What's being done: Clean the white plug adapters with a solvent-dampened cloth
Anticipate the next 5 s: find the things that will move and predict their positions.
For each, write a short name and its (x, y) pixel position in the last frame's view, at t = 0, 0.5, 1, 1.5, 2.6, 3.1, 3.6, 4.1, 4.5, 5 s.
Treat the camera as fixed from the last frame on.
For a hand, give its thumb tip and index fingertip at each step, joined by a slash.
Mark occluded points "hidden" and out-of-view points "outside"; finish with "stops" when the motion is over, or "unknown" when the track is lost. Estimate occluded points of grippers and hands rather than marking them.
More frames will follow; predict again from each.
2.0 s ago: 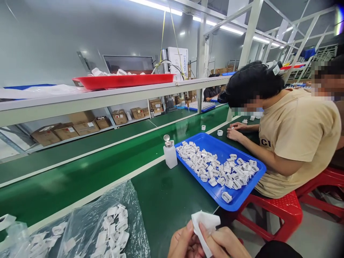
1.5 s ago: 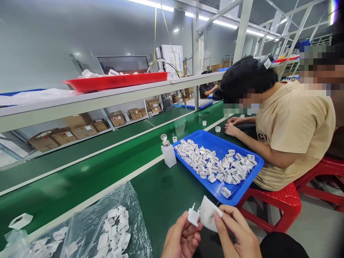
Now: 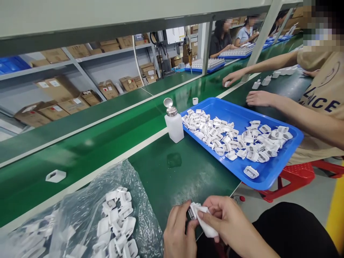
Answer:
white cleaning cloth: (206, 221) (204, 220) (201, 215) (204, 223) (206, 221) (212, 220) (209, 221) (209, 218) stops
right hand: (195, 210)/(202, 221) (194, 206)/(203, 215) (193, 206)/(203, 213) (194, 208)/(203, 215) (196, 208)/(202, 217) (202, 206)/(202, 208) (199, 209)/(201, 213) (198, 206)/(208, 219) (193, 217)/(207, 219) (194, 213)/(203, 221)

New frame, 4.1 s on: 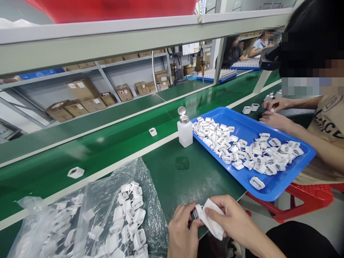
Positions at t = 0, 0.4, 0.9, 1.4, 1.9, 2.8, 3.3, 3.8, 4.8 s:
white cleaning cloth: (213, 219) (213, 218) (211, 218) (210, 216) (210, 215) (210, 217) (208, 213) stops
right hand: (204, 207)/(212, 220) (199, 214)/(212, 220) (199, 212)/(208, 221) (198, 209)/(205, 219) (199, 212)/(207, 220) (201, 212)/(206, 214) (201, 213)/(205, 213) (200, 211)/(204, 215) (202, 214)/(204, 216)

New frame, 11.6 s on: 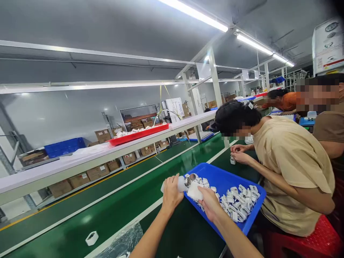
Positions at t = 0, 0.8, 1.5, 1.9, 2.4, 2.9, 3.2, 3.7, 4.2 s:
white cleaning cloth: hidden (194, 194) (193, 192) (204, 227) (220, 256) outside outside outside outside
solvent bottle with metal flip cap: (175, 186) (173, 186) (175, 190) (171, 192) (174, 190) stops
left hand: (178, 189)/(179, 175) (180, 192)/(181, 177) (184, 191)/(180, 184) (174, 186)/(170, 183) (177, 193)/(170, 183) outside/(184, 257) outside outside outside

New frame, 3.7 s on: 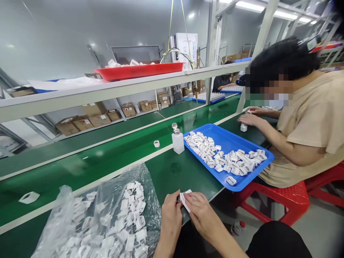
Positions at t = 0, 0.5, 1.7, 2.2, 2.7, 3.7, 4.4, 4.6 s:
white plug adapter: (180, 198) (186, 199) hidden hidden (183, 196) (179, 197) (179, 199) (180, 200)
white cleaning cloth: (186, 199) (244, 237) hidden (187, 178) (183, 170) (185, 172) (184, 193) (186, 195)
left hand: (177, 202)/(181, 191) (186, 197)/(186, 192) unknown
right hand: (191, 208)/(180, 198) (244, 223)/(242, 222) unknown

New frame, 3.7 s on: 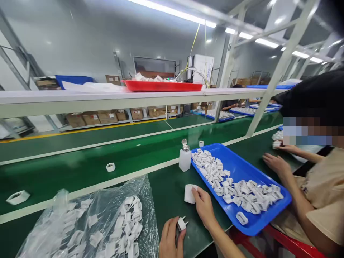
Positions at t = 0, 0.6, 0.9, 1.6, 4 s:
white plug adapter: (182, 224) (181, 227) (182, 228) (180, 223) outside
white cleaning cloth: (190, 193) (187, 219) (190, 223) (184, 217) hidden
left hand: (181, 226)/(179, 217) (179, 232)/(181, 220) (179, 234)/(181, 221) (180, 231)/(184, 217) outside/(222, 251)
right hand: (191, 186)/(189, 190) (195, 232)/(181, 220) (196, 238)/(179, 221) (191, 226)/(178, 217) unknown

